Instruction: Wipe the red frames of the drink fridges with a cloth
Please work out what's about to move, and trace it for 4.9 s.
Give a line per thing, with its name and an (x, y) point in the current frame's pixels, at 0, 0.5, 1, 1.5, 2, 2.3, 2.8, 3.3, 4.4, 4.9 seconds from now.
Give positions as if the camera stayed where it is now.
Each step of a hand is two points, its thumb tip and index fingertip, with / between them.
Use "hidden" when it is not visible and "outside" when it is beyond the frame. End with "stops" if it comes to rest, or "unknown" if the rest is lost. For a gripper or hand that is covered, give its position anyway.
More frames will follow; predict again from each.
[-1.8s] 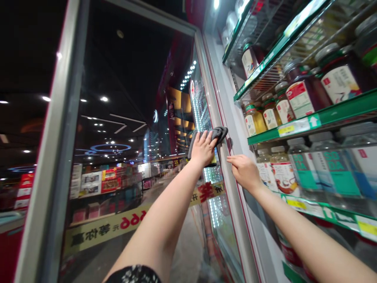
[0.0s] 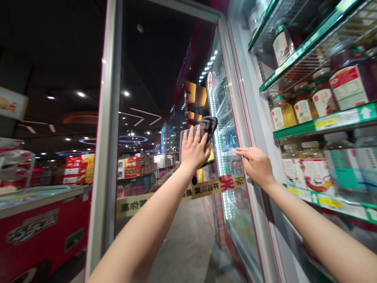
grey and yellow cloth: (201, 138) (179, 143) (159, 158) (154, 169) (148, 173) (132, 166) (128, 178) (130, 179) (140, 170) (148, 158)
glass fridge door with yellow banner: (177, 177) (178, 179) (179, 183) (183, 184) (183, 184) (185, 184) (182, 187) (181, 187) (187, 184) (188, 182)
left hand: (212, 152)/(211, 138) (189, 151)/(187, 135) (166, 163)/(162, 147) (163, 176)/(154, 157) (142, 175)/(151, 163) (129, 169)/(136, 155) (129, 179)/(135, 165) (130, 184)/(138, 169) (154, 173)/(153, 158) (166, 161)/(164, 147)
right hand: (244, 158)/(233, 155) (227, 160)/(217, 157) (209, 171)/(197, 166) (184, 176)/(170, 165) (183, 177)/(172, 167) (183, 177)/(173, 167) (182, 178)/(173, 167) (181, 179)/(173, 168) (183, 177)/(173, 166) (210, 174)/(201, 162)

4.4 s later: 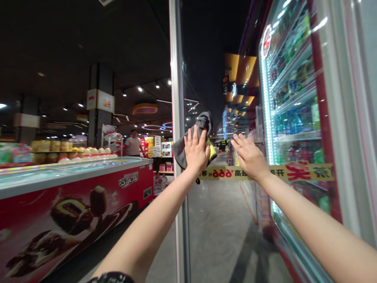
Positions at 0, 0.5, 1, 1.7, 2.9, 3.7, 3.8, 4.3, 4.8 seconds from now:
grey and yellow cloth: (196, 143) (202, 131) (231, 118) (273, 128) (313, 158) (294, 139) (299, 157) (251, 147) (218, 136)
glass fridge door with yellow banner: (244, 161) (245, 160) (236, 158) (237, 156) (244, 154) (248, 156) (250, 157) (253, 159) (247, 161)
left hand: (208, 147)/(206, 132) (221, 135)/(218, 120) (253, 124)/(255, 107) (294, 143)/(310, 130) (345, 177)/(366, 163) (320, 158)/(330, 142) (316, 170)/(328, 156) (270, 162)/(276, 147) (232, 152)/(241, 138)
right hand: (239, 154)/(228, 140) (275, 153)/(263, 139) (298, 151)/(280, 137) (334, 170)/(311, 156) outside outside outside (361, 159)/(336, 158) (330, 162)/(312, 161)

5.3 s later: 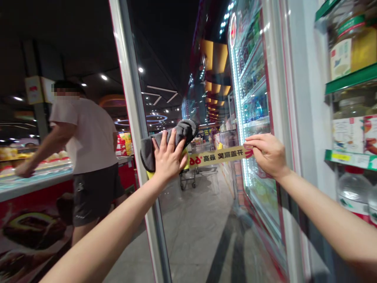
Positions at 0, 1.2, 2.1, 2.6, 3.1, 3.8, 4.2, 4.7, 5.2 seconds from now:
grey and yellow cloth: (168, 148) (260, 133) (265, 165) (265, 218) (244, 177) (235, 169) (213, 174) (191, 174) (177, 167)
glass fridge door with yellow banner: (206, 148) (209, 145) (226, 151) (221, 151) (214, 153) (205, 153) (203, 153) (198, 154) (193, 155)
left hand: (187, 153)/(187, 137) (274, 146)/(281, 133) (281, 180)/(293, 167) (272, 234)/(286, 230) (257, 188)/(268, 173) (179, 148)/(183, 131) (166, 140)/(167, 122) (160, 140)/(163, 123) (152, 137)/(162, 124)
right hand: (254, 145)/(243, 146) (323, 151)/(305, 147) (320, 174)/(303, 167) (332, 212)/(313, 202) (289, 206)/(274, 195) (232, 173)/(233, 157) (205, 180)/(196, 164) (181, 174)/(167, 166) (165, 173)/(156, 167)

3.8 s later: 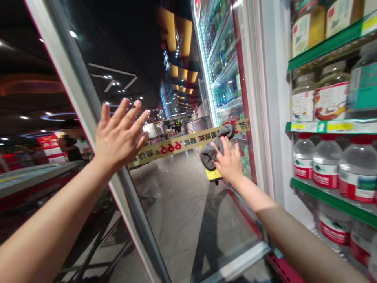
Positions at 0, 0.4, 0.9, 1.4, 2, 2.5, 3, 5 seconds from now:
grey and yellow cloth: (217, 153) (196, 162) (170, 166) (151, 161) (153, 165) (168, 173) (219, 168) (231, 189)
glass fridge door with yellow banner: (186, 138) (182, 138) (177, 139) (171, 141) (173, 143) (181, 141) (178, 138) hidden
left hand: (151, 135)/(153, 112) (128, 125)/(126, 100) (117, 125)/(120, 102) (102, 121)/(117, 103) (115, 129)/(127, 113) (140, 147)/(142, 129) (145, 150)/(146, 130) unknown
right hand: (214, 157)/(214, 140) (187, 170)/(174, 154) (157, 169)/(135, 162) (135, 172)/(118, 167) (139, 179)/(126, 173) (156, 187)/(141, 181) (210, 173)/(205, 157) (223, 195)/(214, 186)

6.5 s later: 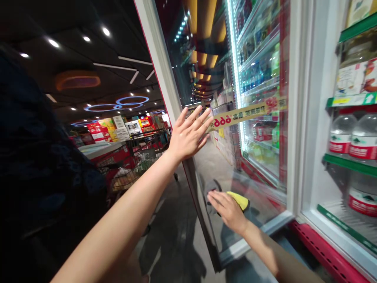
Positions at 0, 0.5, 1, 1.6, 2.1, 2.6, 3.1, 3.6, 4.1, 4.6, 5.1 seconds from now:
grey and yellow cloth: (229, 200) (214, 205) (240, 193) (269, 187) (284, 182) (266, 192) (249, 218) (225, 229) (229, 236) (259, 201) (277, 188)
glass fridge door with yellow banner: (233, 118) (231, 119) (234, 116) (242, 116) (254, 115) (253, 116) (240, 119) (244, 122) (242, 120) (238, 118) (236, 118)
left hand: (208, 136)/(215, 118) (204, 159)/(218, 147) (224, 183)/(235, 173) (236, 185)/(252, 174) (246, 189)/(261, 176) (241, 188)/(254, 175) (235, 192)/(244, 179) (215, 175)/(225, 161) (213, 175)/(224, 161) (235, 188)/(244, 174) (235, 192)/(240, 179)
right hand: (221, 205)/(206, 196) (213, 211)/(203, 198) (235, 201)/(237, 183) (263, 187)/(273, 173) (280, 180)/(290, 168) (259, 193)/(267, 181) (239, 223)/(239, 208) (215, 233)/(214, 219) (225, 237)/(215, 225) (251, 201)/(260, 188) (269, 187)/(277, 174)

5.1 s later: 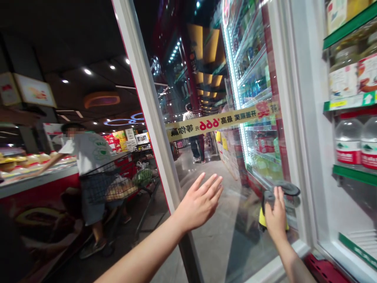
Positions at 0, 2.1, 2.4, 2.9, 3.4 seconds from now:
grey and yellow cloth: (277, 206) hidden (273, 218) (248, 232) (222, 244)
glass fridge door with yellow banner: (219, 122) (223, 126) (222, 126) (222, 125) (221, 133)
left hand: (217, 204)/(224, 189) (216, 242)/(213, 221) (215, 243)/(212, 221) (214, 244)/(209, 221) (183, 245)/(183, 224)

